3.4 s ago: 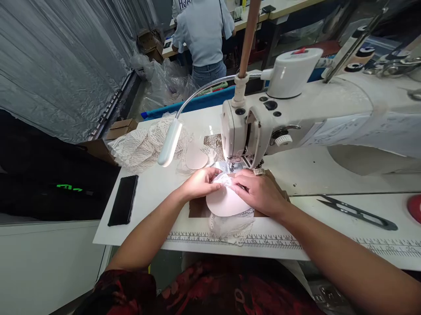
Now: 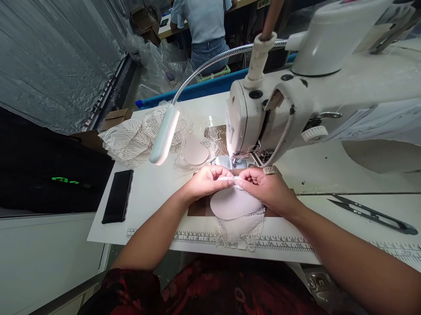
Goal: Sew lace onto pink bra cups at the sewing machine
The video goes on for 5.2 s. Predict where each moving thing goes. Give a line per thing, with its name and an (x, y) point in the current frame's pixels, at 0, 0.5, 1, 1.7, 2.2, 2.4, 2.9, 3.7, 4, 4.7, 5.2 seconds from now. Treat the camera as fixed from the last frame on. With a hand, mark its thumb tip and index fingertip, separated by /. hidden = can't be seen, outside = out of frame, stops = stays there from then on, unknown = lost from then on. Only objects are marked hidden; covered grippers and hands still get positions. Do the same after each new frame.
pink bra cup with lace: (236, 206) (236, 205) (235, 200) (236, 200) (235, 197) (235, 196) (234, 193) (230, 194) (229, 193) (224, 187) (223, 188)
left hand: (238, 182)/(233, 183) (237, 179)/(229, 183) (233, 174)/(228, 180) (238, 189)/(237, 182) (234, 190)/(236, 173) (233, 190)/(238, 172) (235, 187)/(237, 170) (228, 187)/(233, 174) (230, 186)/(233, 174) (226, 183)/(235, 174) (226, 183)/(234, 174)
right hand: (238, 180)/(242, 187) (241, 180)/(246, 188) (251, 179)/(242, 181) (247, 181)/(240, 180) (248, 181)/(239, 179) (248, 181)/(239, 179) (249, 177)/(238, 171) (250, 178)/(239, 172) (250, 179)/(238, 171) (248, 176)/(235, 169) (247, 180)/(239, 179)

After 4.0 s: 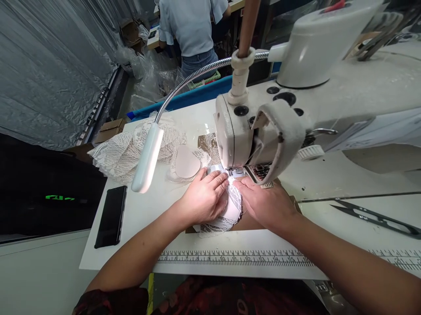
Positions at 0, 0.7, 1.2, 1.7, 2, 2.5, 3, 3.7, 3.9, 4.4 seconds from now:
pink bra cup with lace: (228, 206) (222, 199) (221, 200) (219, 195) (217, 192) (214, 185) (211, 177) (210, 181) (211, 182) (207, 180)
left hand: (227, 198)/(229, 184) (222, 195)/(232, 184) (222, 196)/(231, 185) (221, 193)/(231, 182) (220, 191)/(231, 181) (222, 188)/(228, 173) (221, 196)/(224, 180) (213, 181)/(206, 190) (210, 174)/(203, 184) (209, 235)/(217, 221)
right hand: (248, 188)/(234, 180) (245, 185)/(232, 178) (244, 189)/(236, 188) (242, 186)/(234, 183) (245, 187)/(233, 182) (243, 186)/(231, 180) (243, 192)/(228, 188) (239, 195)/(229, 195) (241, 195)/(229, 196) (239, 196)/(227, 192)

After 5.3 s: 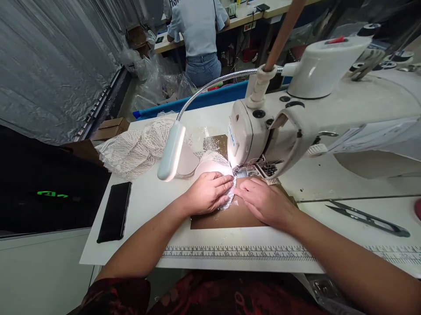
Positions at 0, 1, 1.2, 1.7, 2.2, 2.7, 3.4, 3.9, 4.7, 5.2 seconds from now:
pink bra cup with lace: (214, 174) (215, 174) (215, 174) (215, 174) (214, 173) (214, 174) (212, 167) (209, 165) (216, 192) (221, 191)
left hand: (230, 199)/(234, 184) (227, 199)/(234, 191) (228, 200)/(235, 194) (227, 201)/(235, 196) (228, 200)/(235, 194) (230, 191)/(235, 181) (225, 183)/(234, 177) (226, 185)/(228, 172) (238, 202)/(239, 186) (235, 201)/(235, 190)
right hand: (244, 195)/(237, 194) (248, 201)/(236, 199) (247, 203)/(238, 203) (248, 202)/(238, 202) (248, 201)/(238, 199) (248, 199)/(240, 200) (252, 187)/(237, 180) (254, 187)/(239, 181) (248, 203)/(253, 209) (256, 191)/(249, 193)

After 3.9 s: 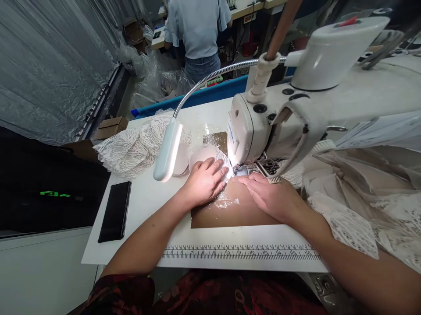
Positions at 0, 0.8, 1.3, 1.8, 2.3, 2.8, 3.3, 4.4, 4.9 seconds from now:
pink bra cup with lace: (209, 164) (217, 190) (222, 190) (223, 190) (221, 186) (216, 181) (212, 173) (200, 167) (200, 170)
bundle of lace-covered bra cups: (368, 199) (368, 199) (368, 199) (368, 199) (368, 199) (368, 199) (368, 199) (368, 199) (387, 198)
left hand: (227, 183)/(228, 170) (239, 200)/(240, 184) (236, 200)/(236, 188) (236, 200)/(237, 186) (236, 200)/(237, 181) (231, 191)/(236, 180) (221, 186)/(230, 176) (218, 176)/(220, 166) (217, 175)/(219, 167)
right hand: (255, 185)/(240, 180) (249, 202)/(255, 208) (258, 189)/(250, 191) (260, 190)/(257, 195) (253, 203)/(251, 206) (253, 199)/(244, 198) (252, 195)/(238, 189) (314, 246)/(309, 254) (340, 184)/(318, 175)

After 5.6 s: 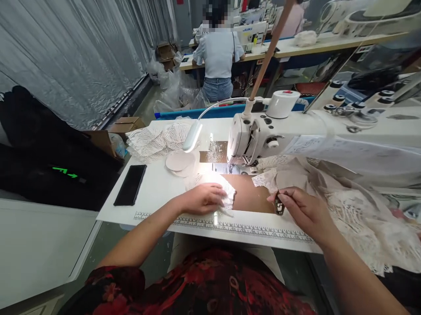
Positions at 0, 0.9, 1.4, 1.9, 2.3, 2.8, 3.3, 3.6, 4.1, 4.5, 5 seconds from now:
pink bra cup with lace: (212, 190) (216, 200) (218, 201) (218, 203) (218, 206) (221, 202) (222, 201) (222, 201) (223, 199) stops
black thread snips: (279, 204) (236, 178) (234, 183) (233, 184) (231, 188) (237, 185) (238, 182) (238, 182) (240, 180) (232, 185) (232, 185)
left hand: (218, 205)/(225, 205) (223, 182)/(221, 185) (226, 185)/(227, 187) (227, 188)/(222, 192) (226, 191)/(228, 191) (208, 183)/(213, 176) (213, 182)/(217, 174) (216, 185)/(219, 178) (220, 181)/(215, 186) (222, 181)/(220, 185) (222, 180)/(220, 185)
right hand: (278, 195)/(273, 197) (232, 179)/(227, 177) (228, 184)/(225, 183) (228, 186)/(226, 186) (225, 188)/(222, 182) (232, 189)/(233, 193) (231, 186)/(230, 184) (232, 185)/(230, 183) (233, 182)/(231, 174) (230, 186)/(224, 175) (231, 185)/(225, 175)

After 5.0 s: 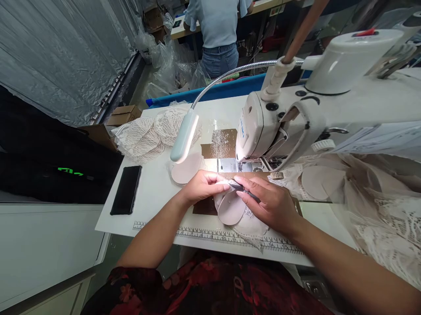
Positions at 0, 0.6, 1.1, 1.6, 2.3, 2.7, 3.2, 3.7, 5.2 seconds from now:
left hand: (231, 187)/(228, 190) (231, 187)/(229, 191) (233, 189)/(230, 194) (232, 193)/(229, 185) (232, 186)/(233, 188) (232, 186)/(230, 191) (232, 185)/(232, 189) (234, 187)/(231, 192) (239, 191)/(228, 196)
right hand: (242, 191)/(234, 177) (242, 191)/(236, 177) (241, 191)/(234, 180) (242, 187)/(239, 170) (241, 190)/(236, 177) (241, 190)/(236, 176) (241, 190)/(235, 176) (241, 189)/(236, 175) (241, 188)/(243, 195)

